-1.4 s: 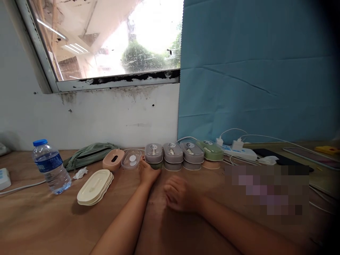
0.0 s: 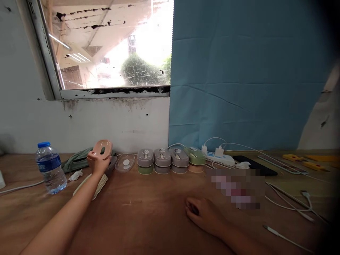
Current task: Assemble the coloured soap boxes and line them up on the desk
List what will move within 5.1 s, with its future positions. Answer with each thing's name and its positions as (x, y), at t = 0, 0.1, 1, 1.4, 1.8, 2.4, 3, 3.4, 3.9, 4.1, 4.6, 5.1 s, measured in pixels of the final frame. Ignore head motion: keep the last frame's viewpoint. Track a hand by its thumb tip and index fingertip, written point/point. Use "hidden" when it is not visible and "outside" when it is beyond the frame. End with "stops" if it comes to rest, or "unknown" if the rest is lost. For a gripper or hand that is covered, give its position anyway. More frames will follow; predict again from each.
pink slotted soap box shell: (107, 150) (107, 149) (182, 208) (185, 191) (187, 188) (189, 187) (174, 202) (167, 208) (165, 211) stops
cream soap box base: (88, 186) (88, 186) (88, 186) (92, 183) (112, 192) (151, 208) (161, 218) (166, 227) stops
right hand: (189, 207)/(192, 212) (190, 205)/(190, 207) (191, 230)/(180, 194) (187, 202)/(189, 183) (187, 196)/(192, 183) (189, 196)/(194, 181) (181, 218)/(184, 192) (178, 230)/(173, 196) (180, 241)/(167, 207) (180, 240)/(167, 207) (181, 238)/(169, 206) (182, 239)/(170, 207)

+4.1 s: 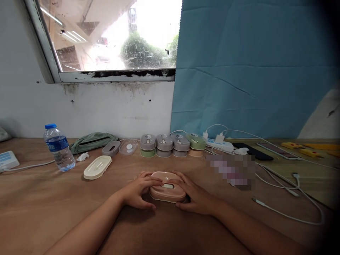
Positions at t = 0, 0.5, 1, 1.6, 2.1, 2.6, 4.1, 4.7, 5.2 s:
clear lid with round sticker: (129, 147) (130, 147) (127, 148) (127, 150) (132, 157) (156, 169) (189, 193) (176, 171) (169, 181)
left hand: (155, 211)/(165, 185) (125, 157)/(131, 148) (124, 158)/(128, 151) (124, 161)/(124, 157) (136, 163)/(130, 154) (139, 168)/(135, 160) (170, 211)/(177, 197) (153, 178)/(152, 172) (155, 178)/(152, 172)
right hand: (179, 207)/(168, 182) (180, 206)/(170, 182) (181, 206)/(171, 183) (180, 206)/(171, 182) (181, 205)/(171, 181) (181, 204)/(171, 180) (179, 224)/(171, 180) (184, 190)/(183, 163) (179, 197)/(172, 175)

